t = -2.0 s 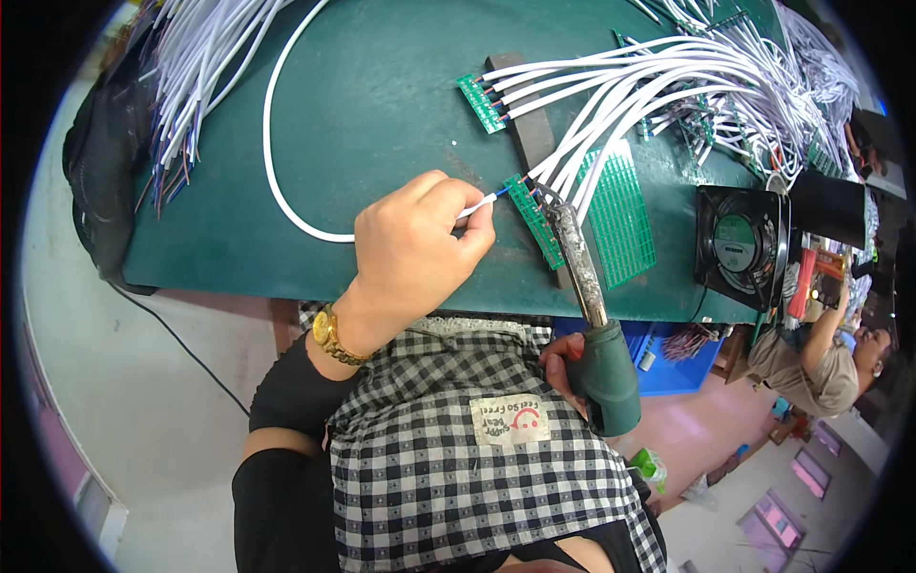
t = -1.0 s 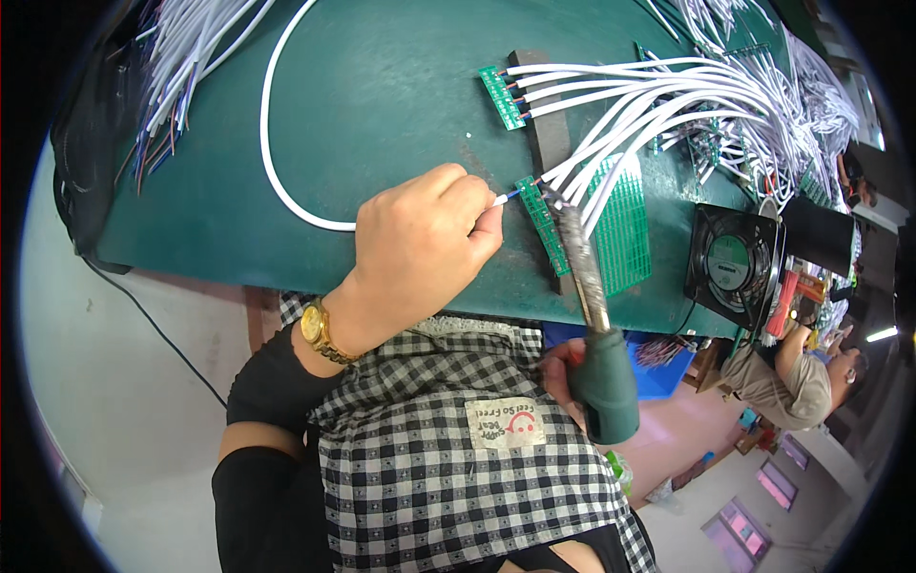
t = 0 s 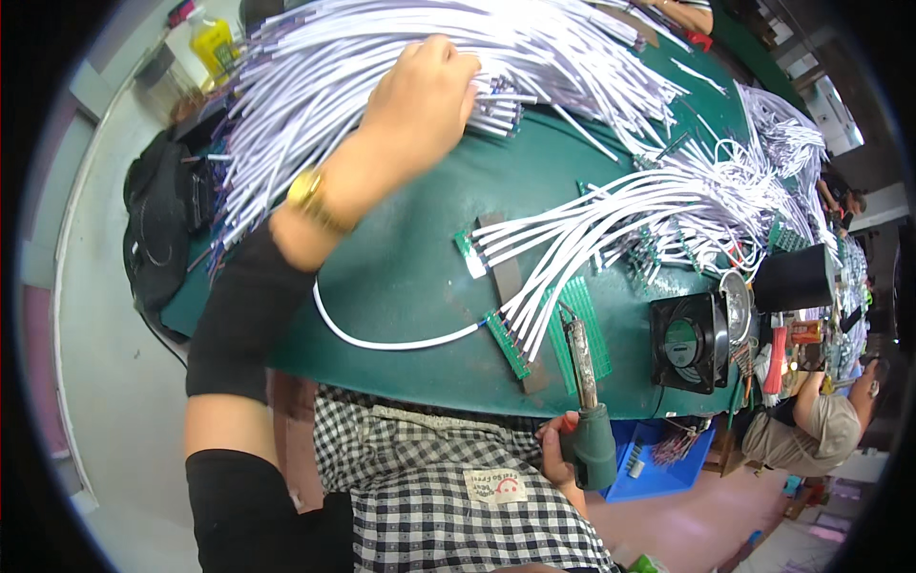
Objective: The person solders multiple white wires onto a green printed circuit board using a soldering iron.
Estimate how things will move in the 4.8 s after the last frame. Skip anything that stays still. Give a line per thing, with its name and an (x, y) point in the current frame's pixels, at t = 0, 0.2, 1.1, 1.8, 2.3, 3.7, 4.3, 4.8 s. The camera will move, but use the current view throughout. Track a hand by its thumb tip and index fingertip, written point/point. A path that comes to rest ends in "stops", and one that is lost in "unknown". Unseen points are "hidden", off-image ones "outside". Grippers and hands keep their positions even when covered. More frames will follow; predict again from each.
green soldering gun: (591, 430) (585, 427) (597, 431) (598, 432) (594, 436) (575, 451) (576, 450) (591, 459)
white cable: hidden hidden (178, 275) (213, 319) (231, 322) (266, 331) (270, 336) (276, 334)
white cable: hidden hidden (239, 267) (236, 340) (268, 353) stops
white cable: hidden hidden (326, 240) (326, 261) (346, 268) stops
left hand: (474, 90)/(470, 71) (475, 52)/(477, 38) (229, 275)/(221, 270) (402, 261)/(395, 250) (412, 277)/(418, 268) (480, 328)/(480, 329) (483, 343)/(481, 340) (494, 338)/(494, 335)
right hand: (543, 432)/(551, 425) (539, 429)/(556, 410) (544, 428)/(566, 412) (546, 422)/(573, 406) (545, 424)/(566, 409) (532, 450)/(533, 450) (540, 450)/(542, 447) (546, 454)/(546, 454)

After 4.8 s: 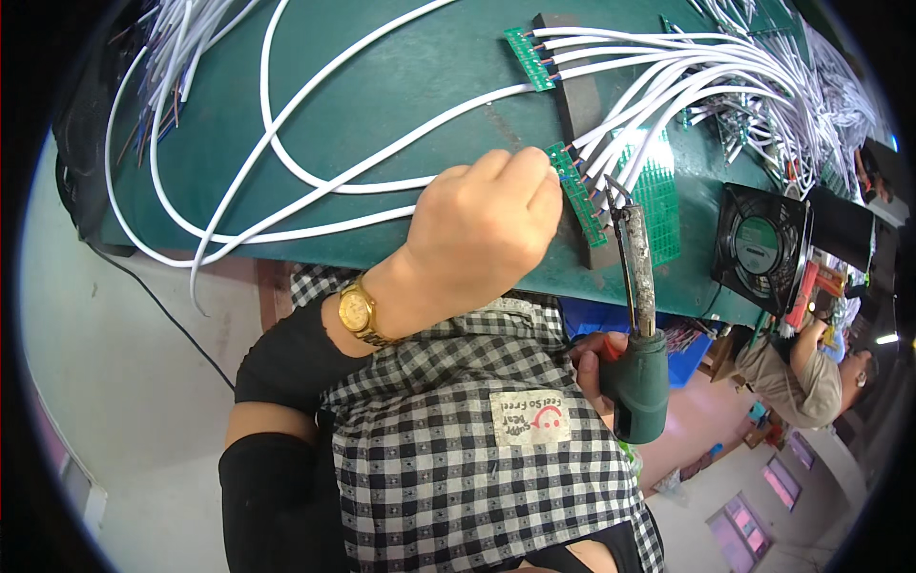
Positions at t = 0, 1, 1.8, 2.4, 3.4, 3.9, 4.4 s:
green soldering gun: (640, 368) (631, 361) (627, 352) (620, 352) (620, 356) (620, 360) (623, 364)
white cable: (186, 264) (186, 264) (186, 271) (195, 283) stops
left hand: (540, 193)/(543, 189) (524, 180)/(526, 185) (526, 133)/(518, 119) (521, 187)/(510, 189) (531, 202)/(537, 188) (524, 206)/(526, 197) (515, 206)/(523, 202)
right hand: (586, 354)/(586, 354) (578, 351)/(580, 329) (581, 338)/(593, 317) (574, 339)/(590, 319) (573, 343)/(586, 324) (574, 346)/(574, 346) (574, 349)/(574, 342)

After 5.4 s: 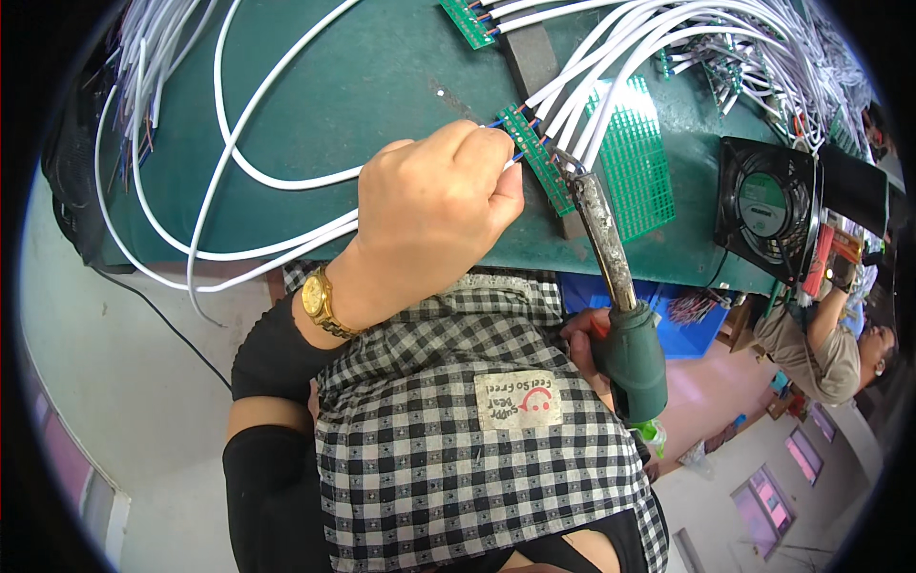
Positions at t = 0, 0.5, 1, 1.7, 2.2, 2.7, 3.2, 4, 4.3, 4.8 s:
white cable: (258, 95) (258, 95) (258, 95) (258, 95) outside (438, 31) (340, 234) (496, 188) (494, 177) (316, 278)
left hand: (499, 168)/(496, 161) (504, 169)/(502, 164) (507, 170)/(508, 162) (496, 179)/(493, 174) outside (537, 136)/(565, 110) (501, 179)/(501, 172) (503, 182)/(500, 171) (511, 173)/(500, 161) (518, 179)/(517, 170)
right hand: (579, 329)/(576, 330) (561, 334)/(569, 328) (573, 332)/(580, 329) (587, 325)/(594, 309) (575, 322)/(581, 317) (580, 318)/(591, 301) (582, 330)/(577, 326) (567, 342)/(569, 333) (577, 339)/(581, 324) (578, 337)/(588, 318)

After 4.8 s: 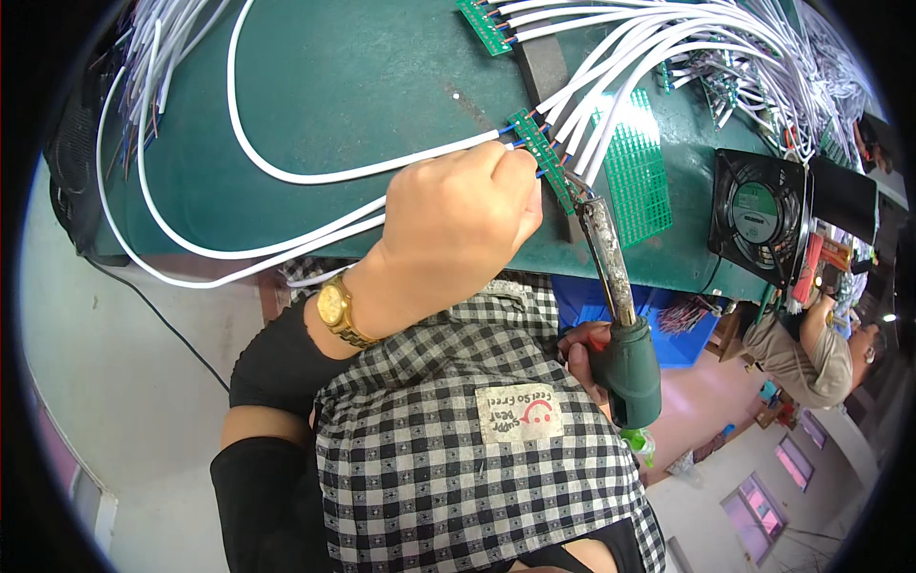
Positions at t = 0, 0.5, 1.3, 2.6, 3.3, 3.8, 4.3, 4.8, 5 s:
green soldering gun: (630, 358) (616, 359) (633, 364) (628, 362) (718, 127) (693, 119) (695, 134) (724, 179) (726, 182)
white cable: (315, 279) (317, 279) (311, 277) (308, 278) (299, 303) (182, 319) (183, 177) (188, 191) (188, 191)
left hand: (519, 186)/(519, 177) (517, 187)/(519, 180) (514, 185)/(515, 178) (513, 187)/(511, 181) (485, 213)/(501, 173) (89, 377)/(82, 364) (167, 114)/(175, 112) unknown
right hand: (573, 345)/(584, 325) (560, 343)/(567, 341) (583, 339)/(570, 346) (564, 351)/(570, 348) (646, 166)/(641, 106) (651, 176)/(635, 119) (655, 187)/(644, 127) (678, 192)/(691, 157) (681, 202)/(685, 158)

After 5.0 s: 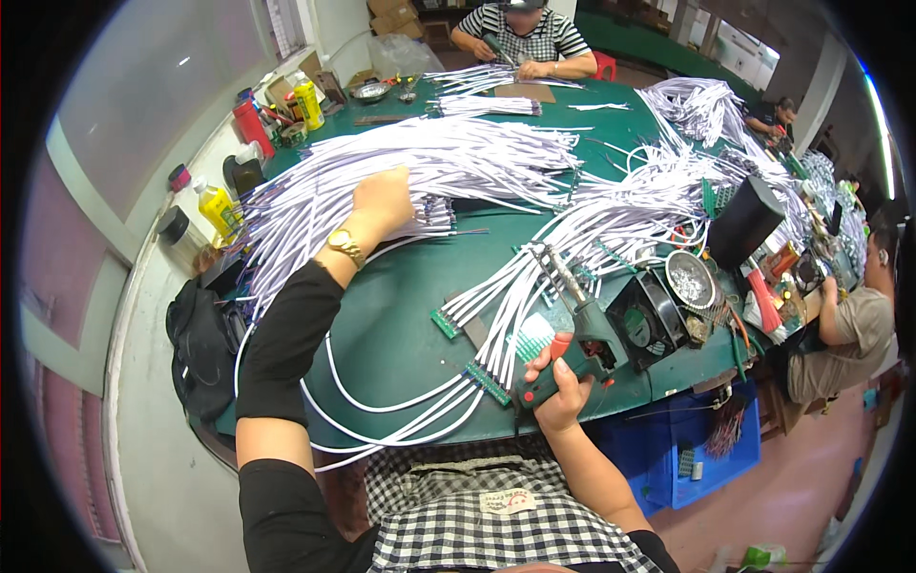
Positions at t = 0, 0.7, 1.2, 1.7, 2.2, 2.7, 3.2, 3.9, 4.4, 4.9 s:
green soldering gun: (588, 331) (608, 344) (610, 334) (613, 337) (617, 341) (579, 388) (583, 402) (577, 447) (590, 467) (598, 482)
white cable: hidden (305, 315) (318, 360) (347, 369) (333, 383) (352, 389) (354, 387) (338, 396) (335, 402) (336, 404)
pair of white cables: (384, 175) (310, 387) (341, 400) stops
left hand: (400, 199)/(400, 184) (306, 394)/(286, 383) (435, 450)/(437, 423) (481, 472)/(491, 461) (524, 471)/(528, 461) (505, 440)/(501, 438) (509, 453)/(499, 448) (481, 406)/(475, 411) stops
right hand: (561, 362)/(561, 337) (575, 377)/(575, 343) (579, 363)/(578, 331) unknown

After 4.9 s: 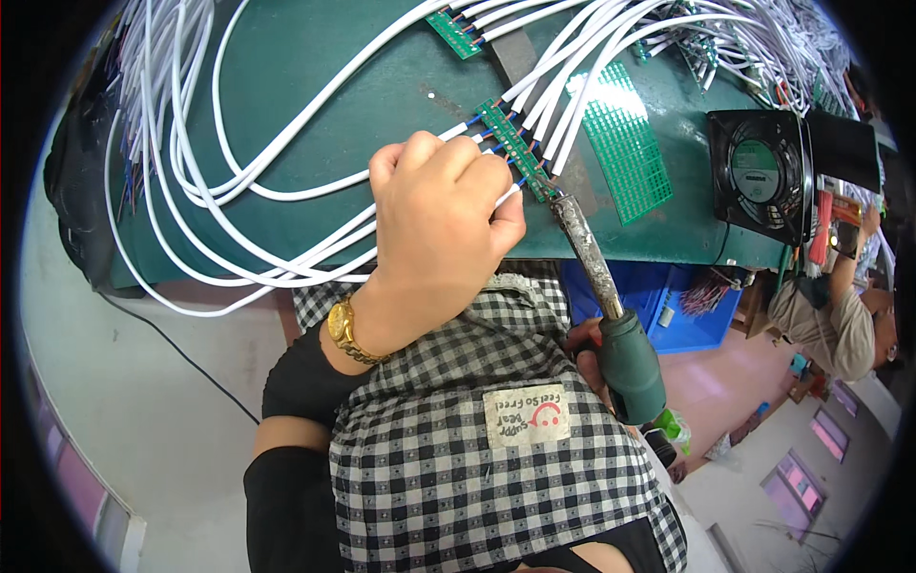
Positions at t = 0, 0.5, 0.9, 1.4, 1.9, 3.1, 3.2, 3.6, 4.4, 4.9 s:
green soldering gun: (625, 352) (617, 350) (614, 351) (643, 359) (627, 352) (640, 358) (635, 353) (641, 366) (634, 367) (633, 362)
right hand: (570, 355)/(575, 338) (576, 345)/(579, 331) (582, 343)/(585, 329) (585, 354)/(593, 336) (589, 344)/(595, 331) (585, 348)/(593, 338) (580, 352)/(590, 336) (586, 349)/(597, 332) stops

